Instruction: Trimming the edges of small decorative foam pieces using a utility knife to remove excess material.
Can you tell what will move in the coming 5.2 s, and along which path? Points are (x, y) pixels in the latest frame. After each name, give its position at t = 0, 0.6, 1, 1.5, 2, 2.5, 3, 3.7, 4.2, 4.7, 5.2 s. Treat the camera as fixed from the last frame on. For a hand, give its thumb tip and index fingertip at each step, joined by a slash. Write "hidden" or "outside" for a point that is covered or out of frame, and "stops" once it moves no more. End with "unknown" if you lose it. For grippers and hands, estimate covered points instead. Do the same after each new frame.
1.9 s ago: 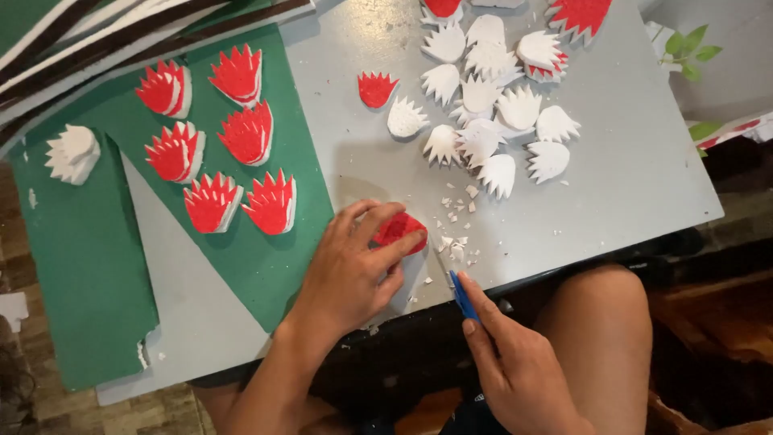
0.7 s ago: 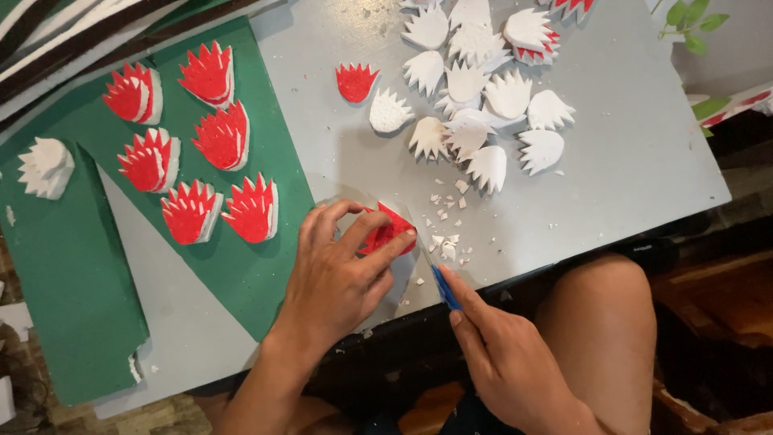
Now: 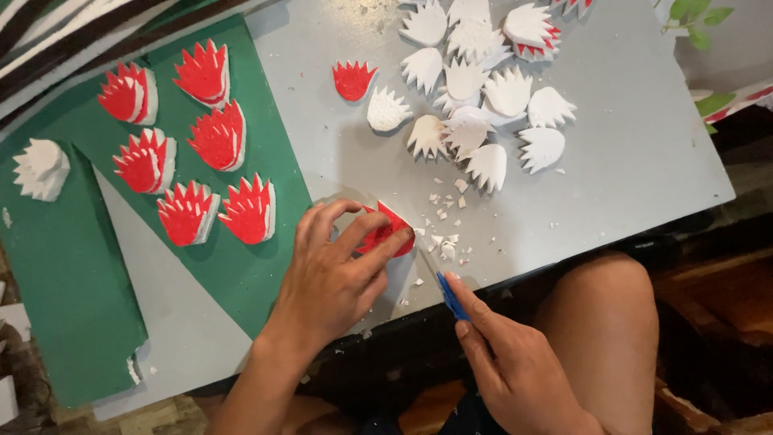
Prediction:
blue utility knife: (451, 295) (454, 294) (448, 287) (460, 292) (446, 281) (444, 280) (453, 287) (438, 291) (438, 284) (441, 288) (433, 284)
left hand: (380, 261)/(403, 233) (380, 264)/(406, 233) (380, 264)/(406, 233) (390, 257)/(400, 227) (388, 258)/(404, 228) (388, 258)/(405, 228) (391, 255)/(403, 228) stops
right hand: (464, 330)/(451, 277) (471, 325)/(448, 273) (463, 317)/(443, 264) (469, 328)/(459, 271) (462, 311)/(442, 256) (460, 309)/(439, 255) (466, 322)/(455, 265) (449, 327)/(439, 269) (450, 316)/(434, 262) (454, 320)/(442, 264) (444, 317)/(432, 260)

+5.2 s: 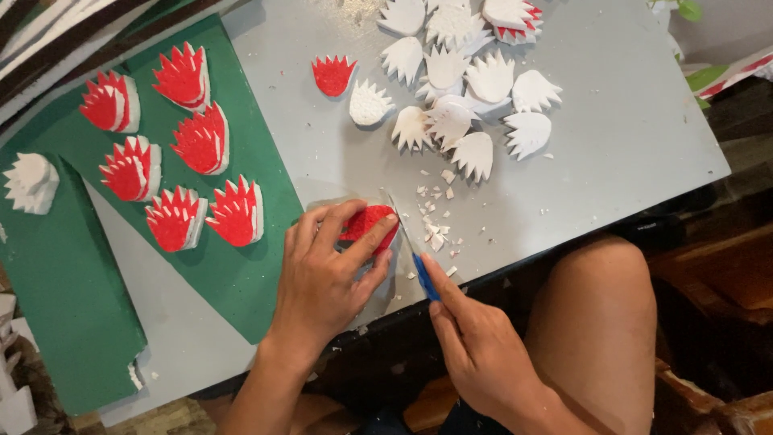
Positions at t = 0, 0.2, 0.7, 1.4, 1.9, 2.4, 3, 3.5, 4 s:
blue utility knife: (425, 277) (425, 279) (486, 274) (457, 203) (517, 163) (566, 141) (628, 117) (590, 121) (650, 122)
large red spiked foam flower: (368, 227) (368, 226) (369, 237) (396, 224) (374, 226) (348, 207) stops
white spiked foam flower: (412, 128) (412, 128) (412, 128) (412, 128) (412, 128) (412, 128) (415, 126) (432, 150) hidden
left hand: (383, 249)/(391, 218) (384, 249)/(391, 216) (377, 254)/(382, 211) (383, 291)/(342, 215) (378, 245)/(367, 229) (335, 85)/(328, 91) (435, 139)/(412, 110) (427, 179)/(429, 178) (466, 115)/(450, 95)
right hand: (437, 309)/(423, 253) (437, 314)/(422, 257) (484, 301)/(468, 266) (422, 240)/(433, 230) (509, 175)/(473, 178) (581, 151)/(537, 131) (642, 116)/(604, 106) (574, 129)/(562, 110) (637, 123)/(621, 107)

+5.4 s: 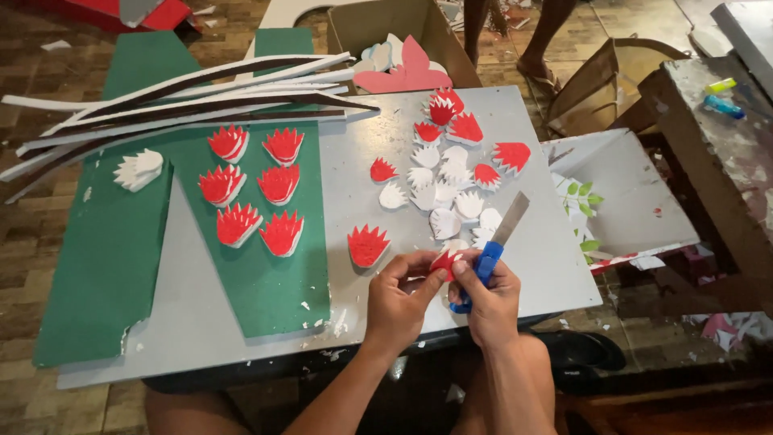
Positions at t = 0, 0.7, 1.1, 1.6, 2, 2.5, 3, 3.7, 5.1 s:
blue utility knife: (490, 254) (496, 252) (427, 266) (426, 257) (446, 309) (440, 342) (426, 338) (542, 352) (411, 340)
small red-and-white foam flower: (447, 265) (443, 274) (372, 280) (356, 285) (381, 290) (377, 284) (374, 284) hidden (377, 283)
left hand: (446, 273)/(434, 256) (445, 281)/(433, 265) (367, 280)/(364, 265) (351, 283)/(360, 265) (376, 284)/(383, 274) (382, 294)/(388, 290) (377, 277)/(384, 266) (440, 270)/(442, 267) (383, 288)/(386, 288)
right hand: (456, 262)/(459, 256) (464, 257)/(473, 249) (407, 276)/(401, 272) (413, 263)/(407, 260) (435, 324)/(421, 309) (448, 371)/(447, 329) (433, 364)/(433, 323) (546, 382)/(553, 339) (417, 369)/(414, 324)

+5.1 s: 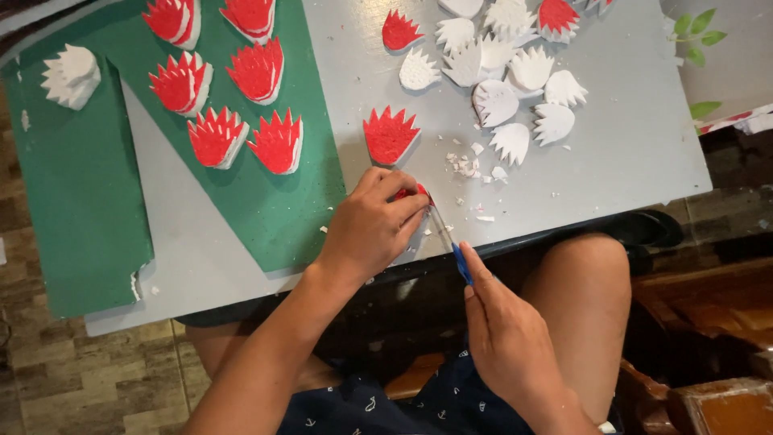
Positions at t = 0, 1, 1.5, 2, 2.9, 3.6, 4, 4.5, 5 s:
blue utility knife: (463, 263) (484, 265) (501, 261) (496, 262) (495, 262) (489, 272) stops
small red-and-white foam flower: (413, 198) (415, 198) (407, 207) (426, 205) (423, 217) (412, 211) stops
left hand: (422, 204)/(425, 203) (409, 201)/(423, 191) (408, 206)/(415, 188) (421, 213)/(411, 190) (410, 215)/(429, 198) (419, 222)/(427, 208) (419, 220)/(424, 214) stops
right hand: (472, 296)/(464, 243) (494, 298)/(489, 245) (512, 289)/(507, 240) (506, 289)/(501, 240) (507, 288)/(498, 242) (502, 296)/(488, 253) (510, 294)/(492, 250) stops

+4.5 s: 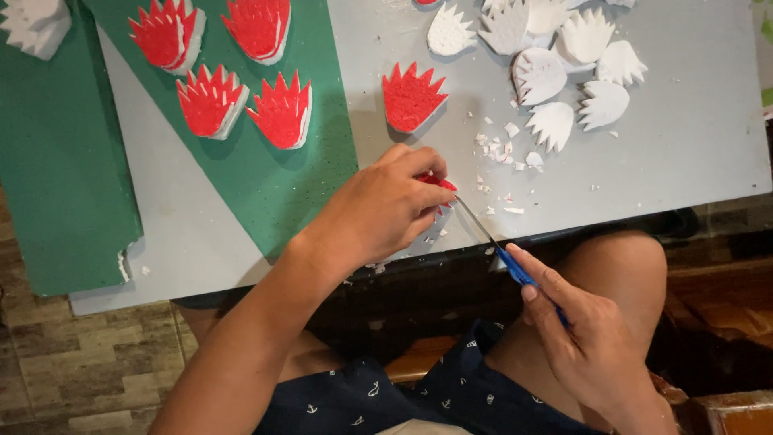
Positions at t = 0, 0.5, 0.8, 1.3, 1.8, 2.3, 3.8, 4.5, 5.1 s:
blue utility knife: (516, 268) (514, 267) (510, 264) (509, 267) (516, 276) (506, 271) (499, 267) (541, 273) (573, 245)
small red-and-white foam flower: (435, 193) (435, 194) (436, 194) (434, 194) (432, 198) (432, 194) (433, 194) (434, 196) (452, 194)
left hand: (438, 212)/(447, 198) (438, 213)/(444, 201) (437, 212)/(443, 202) (439, 213)/(451, 200) (437, 211)/(443, 202) (433, 209)/(446, 205) (432, 215)/(439, 212) (424, 214)/(446, 185) (445, 199)/(449, 168)
right hand: (532, 293)/(514, 244) (534, 292)/(512, 245) (526, 288)/(506, 243) (523, 296)/(507, 246) (533, 306)/(519, 258) (526, 295)/(507, 248) (513, 296)/(497, 248) (556, 303)/(543, 260) (590, 270)/(558, 231)

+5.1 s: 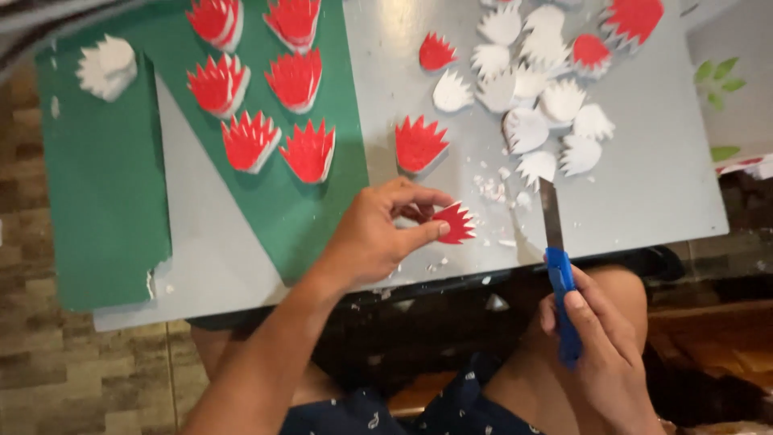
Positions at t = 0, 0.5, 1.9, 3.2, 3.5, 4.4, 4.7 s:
blue utility knife: (559, 273) (504, 192) (535, 173) (487, 202) (583, 199) (465, 275) (464, 273)
small red-and-white foam flower: (453, 224) (469, 217) (453, 199) (420, 214) (426, 213) (422, 207) (424, 206)
left hand: (447, 228)/(451, 202) (458, 227)/(456, 200) (451, 211)/(444, 201) (421, 221)/(413, 177) (427, 221)/(432, 203) (422, 213)/(434, 207) (422, 213)/(436, 208)
right hand: (574, 295)/(546, 261) (463, 231)/(477, 214) (545, 193)/(515, 169) (461, 214)/(453, 215) (583, 223)/(554, 179) (466, 300)/(465, 252) (467, 299)/(463, 250)

